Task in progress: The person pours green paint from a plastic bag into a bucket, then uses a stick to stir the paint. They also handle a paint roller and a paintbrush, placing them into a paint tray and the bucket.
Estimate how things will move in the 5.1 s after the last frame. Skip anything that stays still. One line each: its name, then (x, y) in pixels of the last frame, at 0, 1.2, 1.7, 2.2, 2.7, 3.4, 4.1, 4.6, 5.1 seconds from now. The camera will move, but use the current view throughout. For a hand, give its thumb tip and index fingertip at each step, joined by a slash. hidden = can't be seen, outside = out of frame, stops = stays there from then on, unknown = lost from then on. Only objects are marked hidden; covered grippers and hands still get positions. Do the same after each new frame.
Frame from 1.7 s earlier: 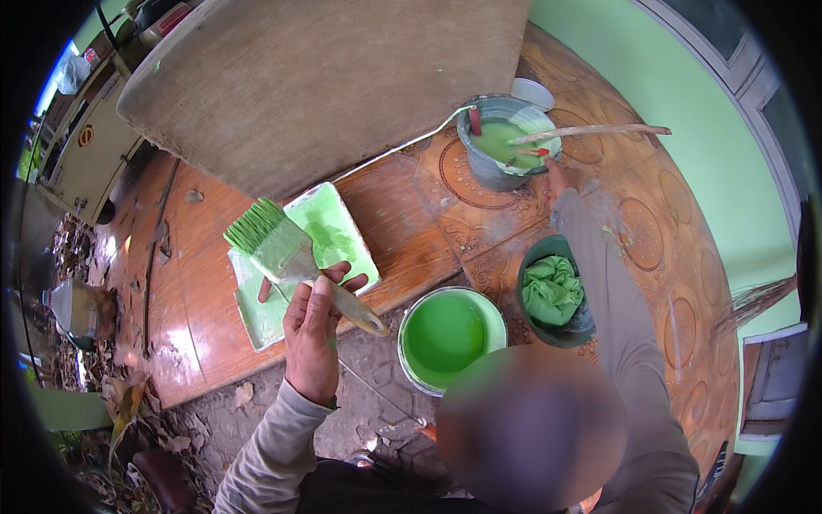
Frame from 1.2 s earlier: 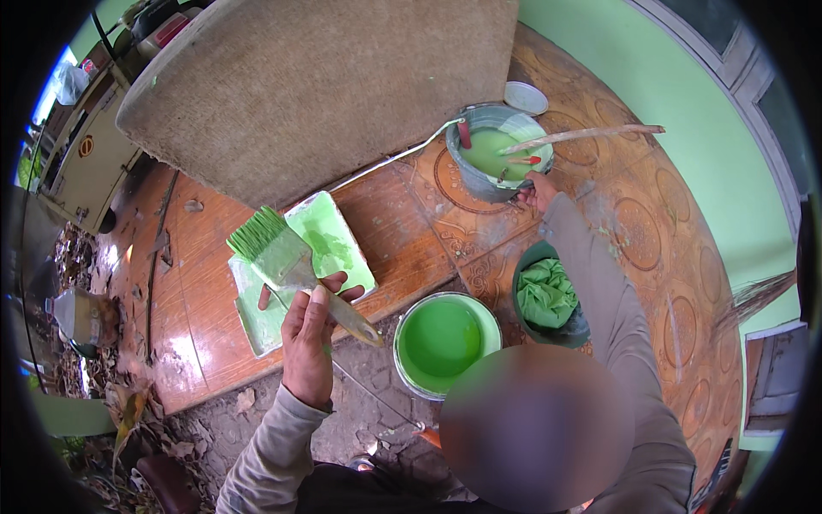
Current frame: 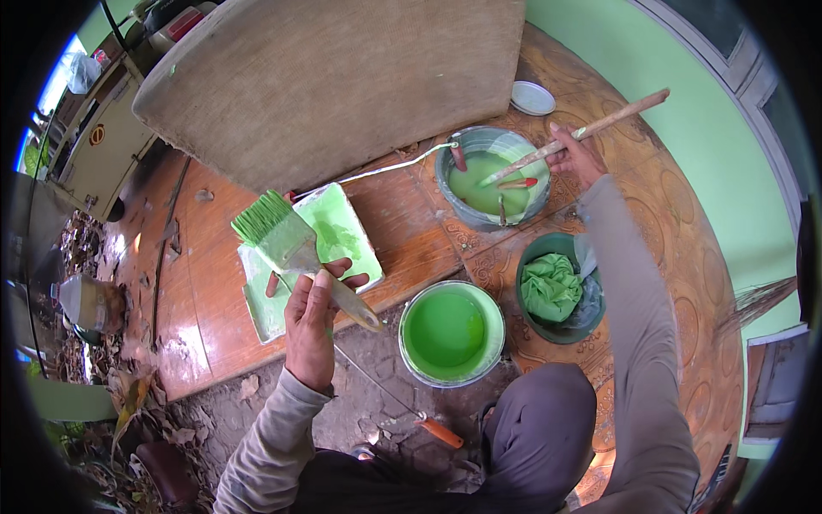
wide paintbrush with green bristles: (295, 251) (304, 285) (318, 286) (344, 240) (332, 250) (328, 287) (321, 301) stops
long wooden stick: (575, 136) (598, 293) (559, 306) stops
left hand: (321, 273)/(345, 266) (321, 314)/(352, 308) (334, 314)/(364, 309) (358, 278)/(375, 278) (334, 282)/(339, 295) (340, 302)/(329, 307) (378, 224)/(371, 229) (416, 161)/(430, 180) (428, 145)/(438, 156)
right hand: (558, 127)/(557, 139) (588, 265)/(582, 278) (553, 355)/(542, 342) (561, 176)/(557, 185) (518, 244)/(519, 223) (491, 395)/(494, 362) (562, 173)/(567, 166) (568, 168)/(577, 168) (538, 187)/(544, 177)

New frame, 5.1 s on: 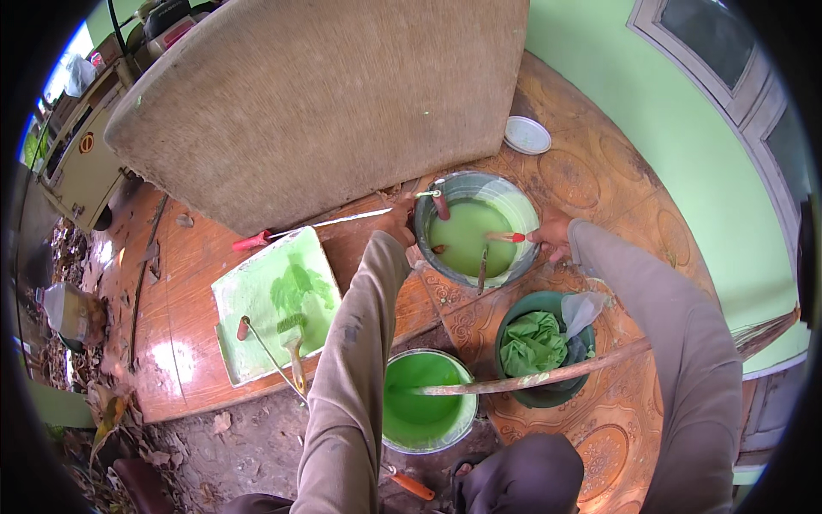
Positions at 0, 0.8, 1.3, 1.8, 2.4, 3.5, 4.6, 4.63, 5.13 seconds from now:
grey plastic bucket: (477, 230) (474, 249) (479, 233) (468, 241) (460, 276) (449, 308) (441, 322) (440, 322) (444, 316)
long paint roller with red handle: (347, 218) (338, 238) (339, 230) (324, 242) (318, 277) (316, 295) (310, 300) stops
left hand: (410, 190)/(420, 202) (412, 221)/(423, 230) (395, 208)/(413, 209) (377, 226)/(398, 220) (363, 272)/(383, 266) (352, 305)/(369, 293) (350, 312)/(365, 304) stops
right hand: (525, 242)/(532, 228) (536, 254)/(534, 231) (537, 225)/(533, 209) (543, 227)/(535, 202) (547, 245)/(540, 212) (549, 278)/(545, 242) stops

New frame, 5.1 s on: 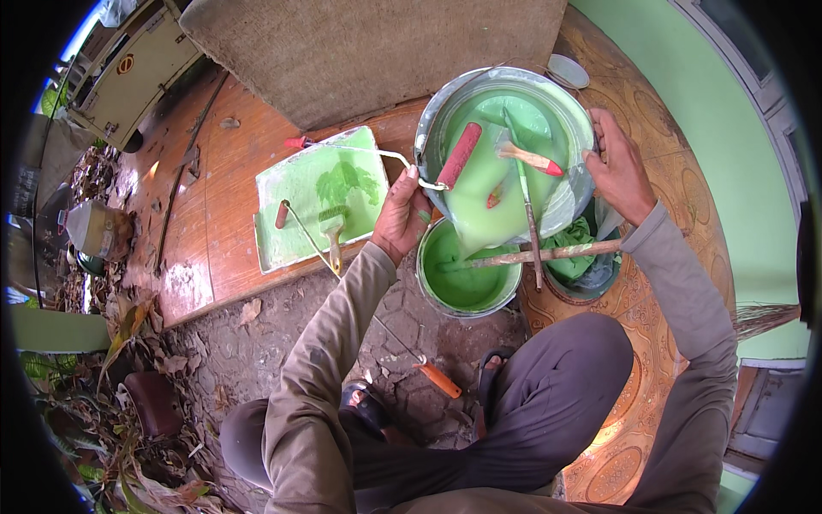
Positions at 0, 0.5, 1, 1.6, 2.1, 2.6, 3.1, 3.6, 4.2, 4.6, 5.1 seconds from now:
grey plastic bucket: (505, 155) (504, 155) (504, 155) (515, 146) (528, 130) (563, 139) (556, 134) stops
long paint roller with red handle: (378, 152) (376, 152) (377, 152) (388, 133) (405, 125) (443, 126) (417, 130) (429, 115) (505, 39) (547, 32) (578, 60)
left hand: (411, 167)/(426, 163) (410, 168)/(426, 161) (411, 166)/(424, 163) (432, 132)/(445, 135) (467, 118)/(473, 124) (504, 122)/(505, 133) (457, 140)/(453, 131) (433, 123)/(440, 117) (528, 95)/(530, 78) (554, 105)/(554, 83) (406, 164)/(416, 143)

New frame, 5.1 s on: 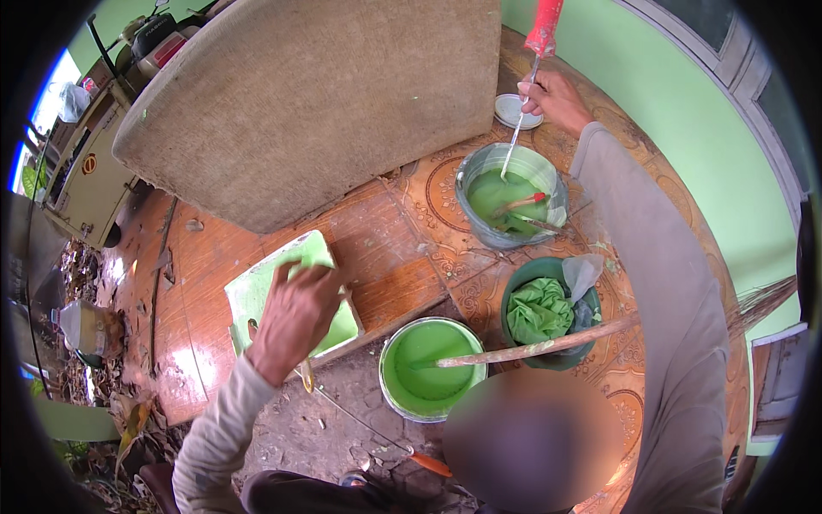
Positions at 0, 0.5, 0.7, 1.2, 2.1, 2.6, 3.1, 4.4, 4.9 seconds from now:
long wooden stick: (546, 347) (546, 347) (546, 347) (546, 347) (548, 336) (513, 322) (501, 311) (491, 319) (504, 306)
long paint roller with red handle: (523, 113) (516, 108) (510, 108) (499, 128) stops
left hand: (345, 297)/(352, 272) (331, 407)/(328, 375) (333, 410)/(325, 376) (347, 442)/(345, 425) (359, 477)/(355, 466) (359, 480)/(357, 470) (366, 500)/(363, 489) unknown
right hand: (522, 83)/(525, 93) (505, 81)/(510, 83) (500, 88)/(509, 81) (543, 403)/(561, 395) (477, 369)/(479, 360) (455, 367)/(463, 365) (451, 366)/(461, 359) (449, 361)/(456, 365) (450, 353)/(458, 352)

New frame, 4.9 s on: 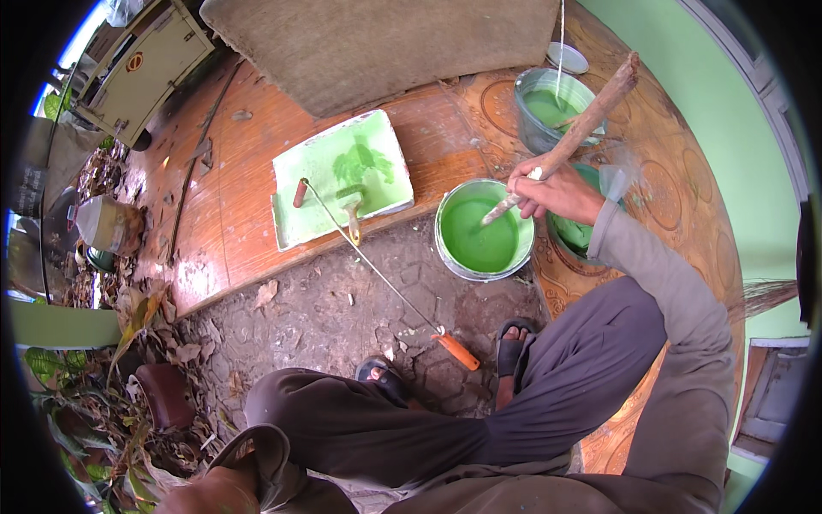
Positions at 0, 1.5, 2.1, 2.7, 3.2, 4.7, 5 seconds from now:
wide paintbrush with green bristles: (352, 207) (343, 195) (321, 193) (341, 195) (348, 205) (356, 215) (353, 216)

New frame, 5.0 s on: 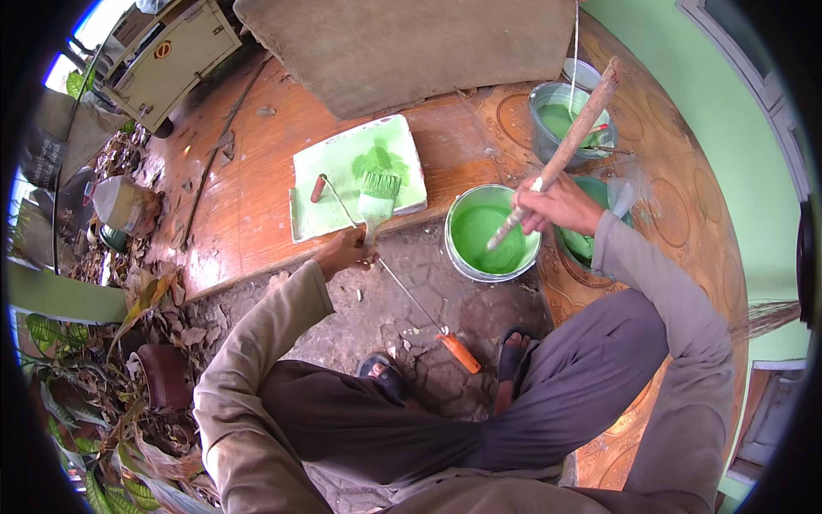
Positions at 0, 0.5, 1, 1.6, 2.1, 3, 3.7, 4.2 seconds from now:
wide paintbrush with green bristles: (374, 212) (380, 208) (375, 208) (376, 208) (373, 206) (374, 206) (375, 213) (304, 214)
long wooden stick: (559, 163) (575, 151) (563, 165) (563, 163) (564, 154) (561, 163) (564, 167) (570, 163)
left hand: (376, 249)/(376, 245) (379, 246)/(380, 242) (377, 244)/(377, 243) (378, 244)/(378, 243) (377, 243)/(377, 244) (377, 244)/(375, 243) (375, 251)/(373, 253) (318, 241)/(319, 247)

